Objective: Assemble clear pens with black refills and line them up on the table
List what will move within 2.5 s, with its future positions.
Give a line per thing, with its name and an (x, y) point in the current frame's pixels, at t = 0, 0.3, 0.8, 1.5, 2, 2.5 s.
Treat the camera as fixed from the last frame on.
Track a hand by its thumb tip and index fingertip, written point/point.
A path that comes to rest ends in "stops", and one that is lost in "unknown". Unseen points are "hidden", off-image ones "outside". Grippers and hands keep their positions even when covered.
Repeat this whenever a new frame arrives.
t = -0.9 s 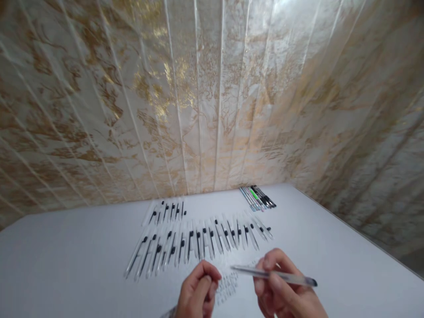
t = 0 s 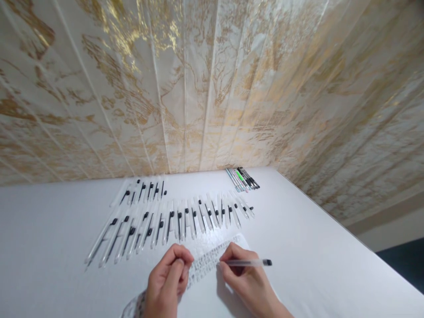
clear pen with black end: (246, 262) (247, 263) (245, 263) (246, 264) (254, 258) outside
left hand: (188, 254)/(189, 266) (187, 253)/(189, 264) (187, 255)/(190, 265) (189, 257)/(192, 268) (194, 254)/(198, 254) (190, 242)/(196, 242)
right hand: (222, 266)/(227, 274) (222, 267)/(227, 274) (223, 267)/(226, 274) (222, 268)/(227, 277) (226, 257)/(232, 267) (219, 303)/(215, 311)

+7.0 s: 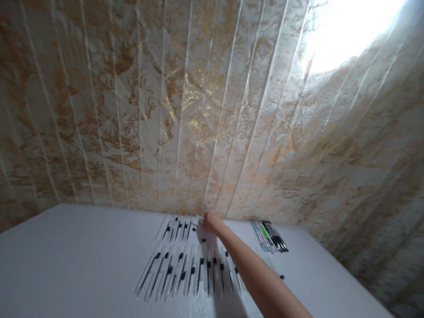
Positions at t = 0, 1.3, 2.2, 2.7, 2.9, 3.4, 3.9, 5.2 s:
clear pen barrel: (204, 218) (244, 295) outside outside outside outside outside outside
black pen refill: hidden hidden hidden outside (213, 287) (205, 282) (215, 303) hidden
right hand: (200, 225)/(201, 220) (222, 301)/(229, 310) outside outside outside outside outside (265, 298)/outside

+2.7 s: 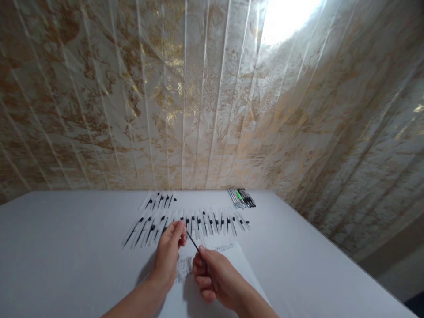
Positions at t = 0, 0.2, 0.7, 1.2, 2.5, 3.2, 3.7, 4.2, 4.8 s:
clear pen barrel: (207, 263) (203, 255) (194, 260) (197, 262) (225, 252) (206, 246) stops
black pen refill: (193, 241) (184, 227) (177, 224) (183, 233) hidden hidden hidden hidden hidden
left hand: (187, 221)/(185, 231) (169, 212)/(169, 221) (165, 203)/(167, 215) (177, 206)/(175, 218) (200, 277)/(202, 278) (201, 219)/(201, 224) (203, 223)/(201, 229) (203, 223)/(200, 234) (204, 226)/(204, 235)
right hand: (198, 245)/(200, 264) (196, 250)/(199, 272) (188, 260)/(184, 284) (189, 257)/(185, 285) (220, 224)/(217, 240) (202, 241)/(198, 262) (202, 242)/(197, 263) (198, 247)/(200, 264) (201, 245)/(197, 263)

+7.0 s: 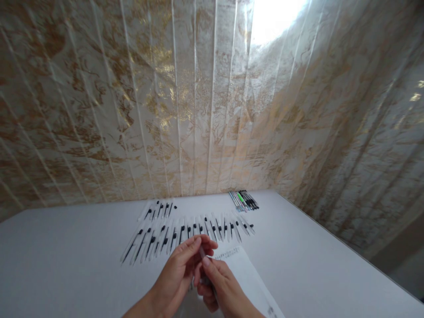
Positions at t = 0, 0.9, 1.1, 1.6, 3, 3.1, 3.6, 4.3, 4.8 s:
clear pen barrel: (208, 270) (209, 272) (210, 271) (209, 275) (243, 240) (247, 240) (237, 250) (238, 246) (238, 251)
left hand: (204, 237)/(210, 241) (204, 238)/(208, 243) (204, 239)/(208, 245) (204, 239)/(207, 246) (197, 243)/(198, 257) (199, 245)/(200, 262) (205, 246)/(205, 268) (203, 244)/(203, 270) (203, 244)/(204, 271)
right hand: (206, 254)/(197, 282) (206, 254)/(197, 283) (209, 252)/(196, 282) (207, 252)/(195, 283) (230, 230)/(242, 240) (233, 227)/(233, 232) (223, 257)/(223, 257) (220, 254)/(223, 260) (221, 256)/(222, 261)

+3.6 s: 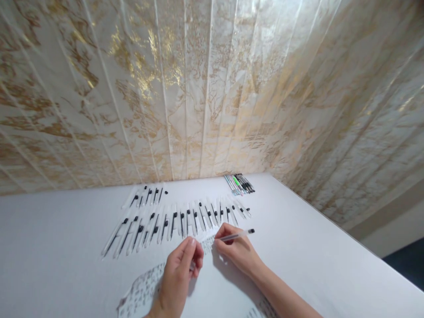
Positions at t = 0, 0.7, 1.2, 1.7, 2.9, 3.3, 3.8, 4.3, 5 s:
clear pen barrel: (235, 236) (229, 225) (228, 230) (227, 230) (227, 229) (227, 229) (228, 230) (231, 244) (225, 249)
clear pen cap: (192, 266) (190, 261) (190, 262) (191, 261) (194, 262) (195, 262) (195, 251) (199, 245) (206, 255)
left hand: (200, 237)/(201, 258) (198, 234)/(199, 260) (198, 235)/(199, 262) (198, 236)/(200, 263) (200, 238)/(201, 265) (200, 240)/(202, 266) (201, 249)/(203, 245) (193, 231)/(202, 242) (204, 239)/(211, 255)
right hand: (220, 243)/(220, 244) (216, 240)/(219, 246) (218, 243)/(218, 247) (218, 244)/(220, 249) (220, 243)/(221, 247) (220, 243)/(221, 247) (220, 244)/(221, 248) (224, 254)/(218, 252) (214, 261)/(211, 258)

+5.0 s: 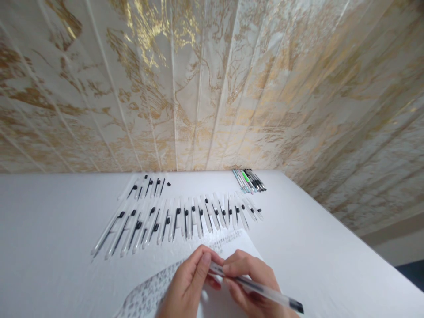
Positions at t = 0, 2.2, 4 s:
clear pen barrel: (257, 287) (284, 182) hidden
clear pen barrel with black refill: (162, 186) (162, 186) (182, 172)
left hand: (215, 250)/(221, 268) (196, 238)/(195, 240) (183, 182)/(180, 177)
right hand: (226, 278)/(225, 278) (219, 251)/(211, 258) (220, 255)/(210, 255)

